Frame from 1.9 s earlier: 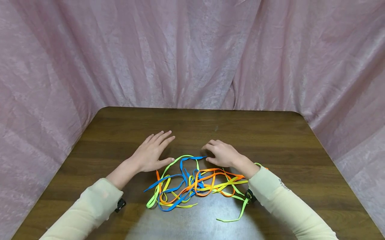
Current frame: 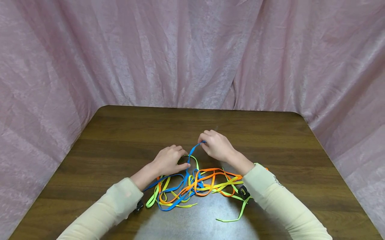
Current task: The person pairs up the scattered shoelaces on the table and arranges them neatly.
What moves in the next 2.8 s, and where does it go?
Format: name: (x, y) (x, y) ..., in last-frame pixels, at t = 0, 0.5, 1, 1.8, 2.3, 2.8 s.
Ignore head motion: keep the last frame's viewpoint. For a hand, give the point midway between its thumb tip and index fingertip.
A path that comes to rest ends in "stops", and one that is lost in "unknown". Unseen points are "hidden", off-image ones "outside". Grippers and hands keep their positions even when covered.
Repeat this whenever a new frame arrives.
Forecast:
blue shoelace: (187, 180) (188, 179) (180, 177) (174, 165) (176, 152) (195, 145)
left hand: (187, 161) (189, 162) (182, 160) (168, 159) (163, 157) (159, 154)
right hand: (199, 144) (202, 141) (209, 143) (227, 142) (241, 140) (259, 135)

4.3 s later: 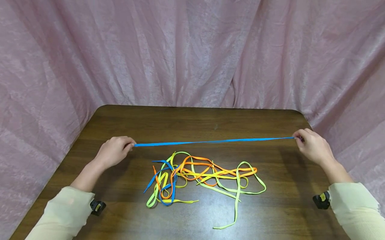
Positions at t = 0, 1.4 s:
blue shoelace: (214, 141) (203, 130)
left hand: (134, 145) (130, 127)
right hand: (293, 138) (275, 129)

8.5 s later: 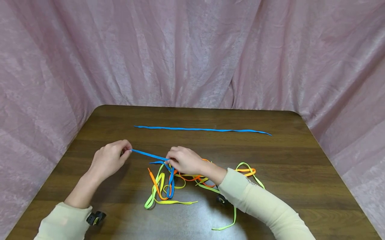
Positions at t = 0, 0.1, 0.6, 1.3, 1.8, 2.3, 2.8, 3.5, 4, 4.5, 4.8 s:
blue shoelace: (171, 187) (172, 185) (184, 155) (196, 153) (196, 156) (195, 155) (197, 154) (197, 150) (197, 149) stops
left hand: (129, 152) (129, 152) (129, 153) (128, 153) (125, 152) (121, 151) (122, 150) (120, 148) (120, 148) (119, 146) (116, 145)
right hand: (166, 162) (168, 161) (185, 157) (203, 155) (210, 159) (223, 157) (235, 157) (252, 152) (260, 149) (269, 147) (272, 146)

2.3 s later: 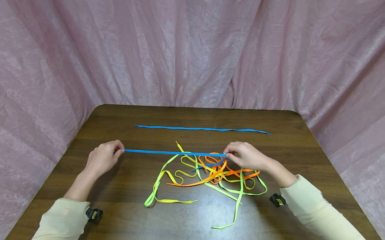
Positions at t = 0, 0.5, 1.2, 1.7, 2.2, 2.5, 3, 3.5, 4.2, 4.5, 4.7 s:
blue shoelace: (196, 154) (197, 153) (197, 149) (197, 148) (198, 146) (198, 146) (199, 145) (200, 143) (202, 136) (202, 134) (202, 132)
left hand: (121, 151) (123, 149) (120, 147) (120, 147) (119, 145) (117, 144) (116, 143) (120, 141) (125, 134) (127, 131) (127, 129)
right hand: (223, 156) (235, 157) (252, 151) (260, 148) (269, 146) (272, 146) (276, 146) (274, 143) (273, 137) (271, 135) (270, 134)

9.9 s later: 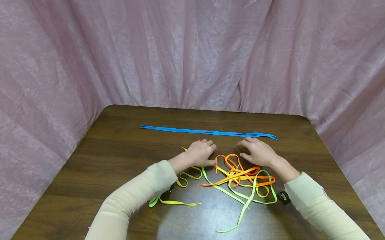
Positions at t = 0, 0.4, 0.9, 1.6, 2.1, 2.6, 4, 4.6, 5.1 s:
orange shoelace: (242, 174) (242, 174) (241, 173) (239, 176) (239, 176) (237, 175) (236, 153) (229, 151) (223, 151)
left hand: (214, 157) (215, 160) (212, 160) (207, 154) (197, 154) (182, 148) (148, 141) (134, 140) (129, 141)
right hand: (237, 150) (232, 152) (227, 153) (217, 160) (219, 161) (224, 160) (243, 156) (255, 156) (265, 157)

